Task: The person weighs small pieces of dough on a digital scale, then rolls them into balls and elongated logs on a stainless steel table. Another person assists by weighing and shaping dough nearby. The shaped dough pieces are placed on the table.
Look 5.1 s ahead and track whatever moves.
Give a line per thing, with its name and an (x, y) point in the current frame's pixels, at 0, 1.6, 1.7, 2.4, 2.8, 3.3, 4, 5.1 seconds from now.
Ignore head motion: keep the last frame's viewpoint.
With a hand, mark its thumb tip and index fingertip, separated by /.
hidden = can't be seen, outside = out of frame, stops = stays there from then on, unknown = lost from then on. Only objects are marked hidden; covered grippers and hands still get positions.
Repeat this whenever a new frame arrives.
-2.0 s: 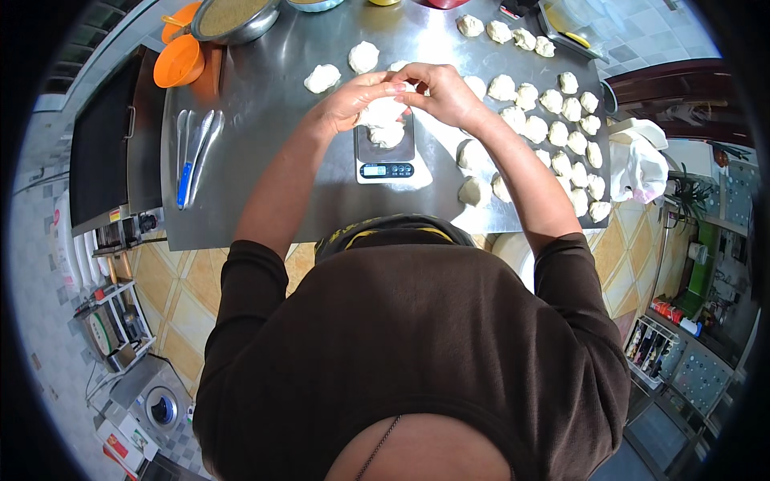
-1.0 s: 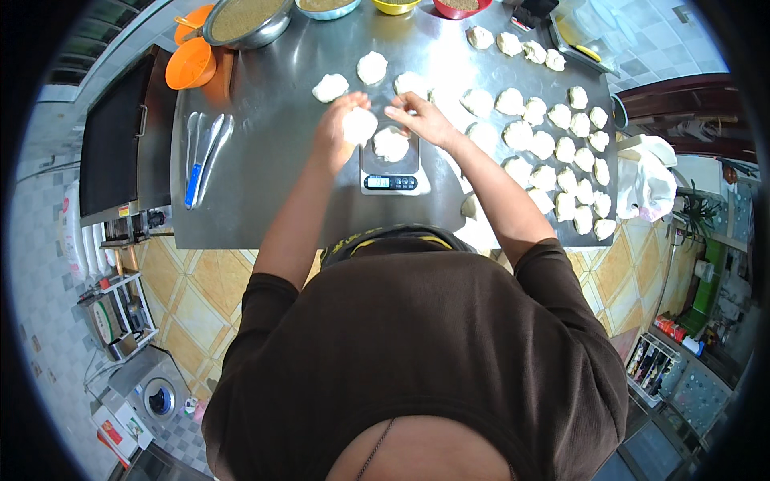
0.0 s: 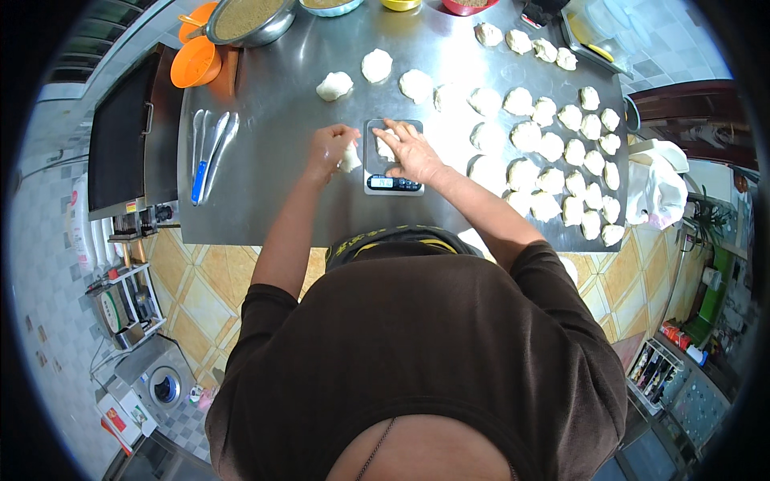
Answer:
white dough piece: (349, 155) (338, 162) (339, 167) (333, 187) (326, 205) (344, 167) (395, 119) (364, 157)
white dough piece: (387, 144) (393, 144) (393, 144) (576, 80) (578, 69) (586, 69) stops
white dough piece: (588, 99) (588, 99) (588, 99) (588, 99) (551, 101) (481, 111) (401, 147) (401, 147)
left hand: (356, 133)/(358, 139) (336, 122)/(337, 137) (344, 131)/(340, 147) (349, 165)/(340, 166) (346, 185)/(331, 190) (337, 132)/(340, 147) (396, 103)/(379, 67) (374, 133)/(371, 148)
right hand: (391, 172)/(376, 129) (396, 137)/(391, 110) (389, 146)/(384, 119) (574, 76)/(575, 77) (572, 68)/(594, 67) (481, 123)/(481, 97) (401, 120)/(398, 108) (421, 124)/(413, 124)

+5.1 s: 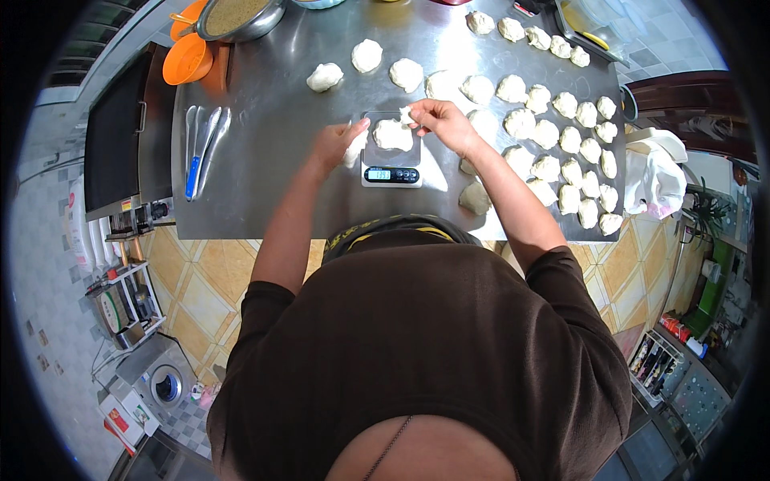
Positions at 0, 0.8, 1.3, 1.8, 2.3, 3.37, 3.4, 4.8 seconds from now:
white dough piece: (355, 147) (373, 161) (384, 171) (348, 124) (371, 120) (365, 152) (365, 151) (498, 64)
white dough piece: (392, 135) (399, 111) (397, 120) (393, 139) (393, 139) (389, 142) (389, 141) (525, 83)
left hand: (365, 123)/(362, 138) (391, 196)/(409, 178) (398, 173)/(402, 159) (327, 101)/(339, 102) (381, 95)/(397, 89) (376, 135)/(370, 137) (376, 136)/(371, 136) (512, 72)/(508, 69)
right hand: (411, 112)/(403, 112) (395, 107)/(388, 95) (391, 126)/(383, 109) (374, 142)/(367, 108) (380, 120)/(366, 95) (390, 156)/(384, 125) (389, 157)/(382, 128) (511, 79)/(509, 79)

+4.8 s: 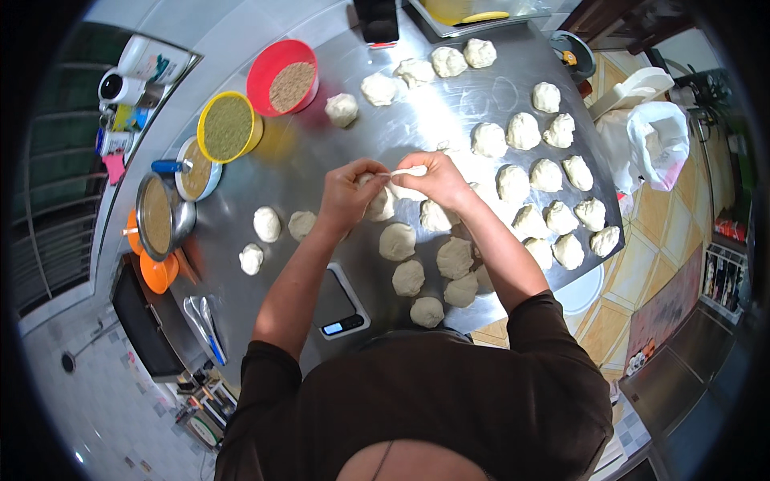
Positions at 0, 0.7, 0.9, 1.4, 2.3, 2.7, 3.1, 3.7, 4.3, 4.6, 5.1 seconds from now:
white dough piece: (367, 182) (323, 255) (305, 271) (285, 297) (296, 305) (283, 308) (291, 294) (291, 329) (290, 316) (287, 312) (316, 323)
white dough piece: (410, 179) (508, 48) stops
white dough piece: (546, 97) (548, 104) (548, 106) (322, 302) (327, 298) stops
left hand: (386, 180)/(383, 175) (318, 222)/(322, 229) (287, 233)/(292, 254) (268, 292)/(265, 274) (310, 300)/(304, 284) (272, 293)/(286, 292) (267, 288)/(276, 269) (284, 319)/(297, 294) (284, 300)/(292, 291) (281, 295)/(288, 297) (321, 307)/(315, 310)
right hand: (395, 179)/(397, 176) (518, 74)/(528, 55) (542, 94)/(543, 87) (334, 303)/(319, 297) (303, 309)/(301, 301) (333, 288)/(328, 281) (295, 313)/(298, 289) (288, 318)/(280, 315) (286, 306)/(286, 301) (317, 289)/(314, 284) (330, 310)/(317, 300)

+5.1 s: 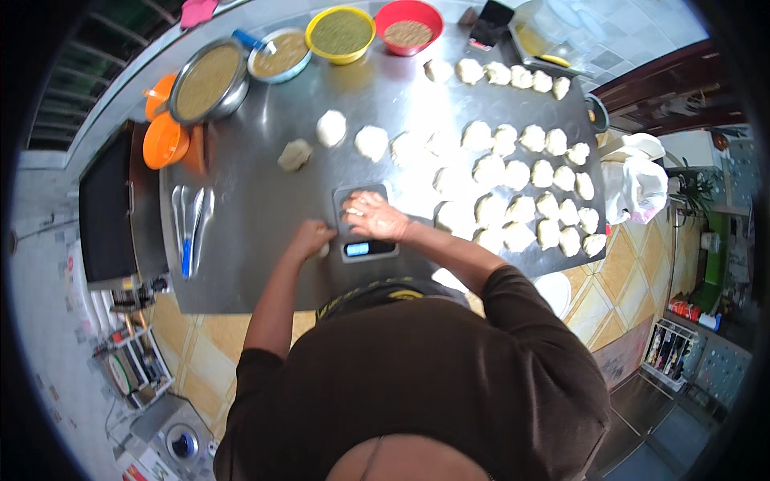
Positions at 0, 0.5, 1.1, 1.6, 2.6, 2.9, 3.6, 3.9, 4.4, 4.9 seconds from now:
white dough piece: (322, 249) (324, 251) (311, 219) (346, 178) (338, 194) (338, 222) (356, 212) (365, 234) (348, 219) (326, 213)
white dough piece: (357, 213) (433, 104) stops
white dough piece: (443, 144) (443, 144) (360, 219) (366, 218) (366, 218) (362, 213) (377, 200) (441, 131) (467, 96) (467, 96)
white dough piece: (476, 136) (476, 136) (476, 136) (476, 136) (476, 136) (476, 136) (476, 136) (476, 136) (474, 120) (368, 215)
left hand: (336, 233)/(325, 236) (334, 233)/(326, 240) (304, 204)/(309, 192) (338, 185)/(322, 144) (355, 192)/(345, 192) (345, 206)/(344, 205) (365, 203)/(363, 197) (381, 215)/(379, 218) (355, 197)/(355, 197) (315, 178)/(319, 186)
right hand: (354, 231)/(347, 216) (433, 115)/(438, 87) (375, 219)/(360, 205) (353, 177)/(352, 171) (369, 187)/(373, 161) (362, 224)/(360, 194) (374, 205)/(370, 186) (437, 136)/(443, 123) (458, 130)/(473, 108) (372, 220)/(363, 203)

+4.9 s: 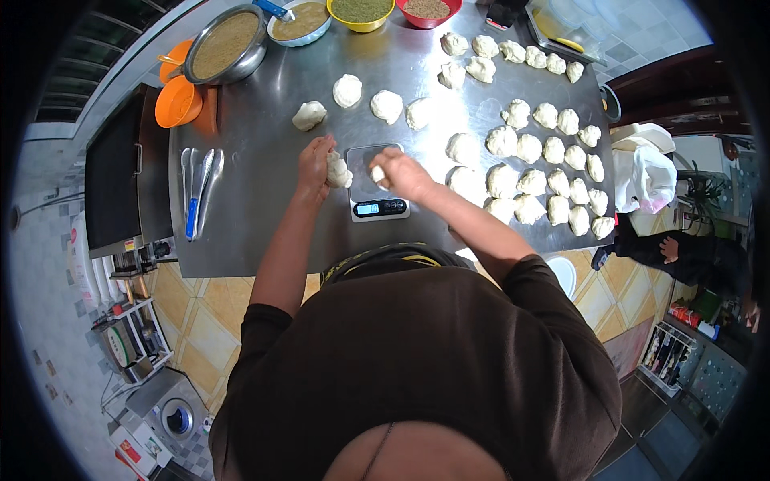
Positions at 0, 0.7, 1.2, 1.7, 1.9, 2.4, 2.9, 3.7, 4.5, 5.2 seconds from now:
white dough piece: (338, 171) (392, 143) (396, 133) (391, 137) (386, 134) (393, 145) (402, 146) (361, 147) (377, 163) (342, 162)
left hand: (329, 135)/(333, 144) (403, 160)/(411, 112) (388, 118)/(401, 97) (403, 140)/(410, 112) (383, 109)/(400, 102) (409, 162)/(419, 121) (393, 135)/(391, 108) (378, 149)/(379, 116) (380, 168)/(376, 153) (338, 139)/(348, 133)
right hand: (384, 181)/(376, 164) (386, 143)/(391, 141) (396, 138)/(398, 138) (393, 147)/(401, 142) (387, 153)/(400, 124) (384, 146)/(397, 141) (390, 163)/(398, 127) (368, 153)/(372, 136) (377, 164)/(381, 157) (377, 166)/(391, 148)

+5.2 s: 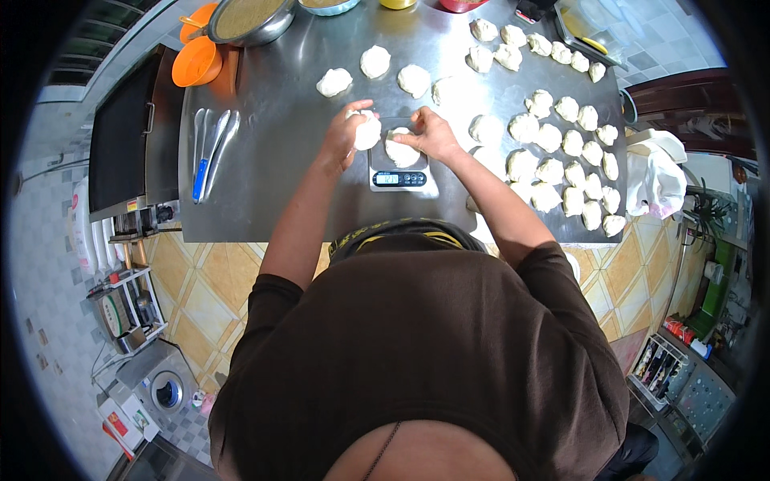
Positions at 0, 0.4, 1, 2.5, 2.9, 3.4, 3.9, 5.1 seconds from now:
white dough piece: (365, 130) (404, 114) (397, 123) (384, 125) (360, 139) (395, 109) (393, 122) (389, 108)
left hand: (364, 106)/(372, 102) (421, 122)/(407, 66) (411, 131)/(411, 100) (390, 128)/(387, 118) (368, 110)/(369, 126) (386, 97)/(390, 79) (413, 130)/(406, 101) (369, 84)/(388, 77)
right hand: (399, 138)/(413, 123) (399, 108)/(399, 103) (401, 124)/(404, 119) (396, 128)/(401, 127) (404, 141)/(404, 138) (396, 110)/(397, 106) (395, 115)/(397, 117) (394, 116)/(396, 111)

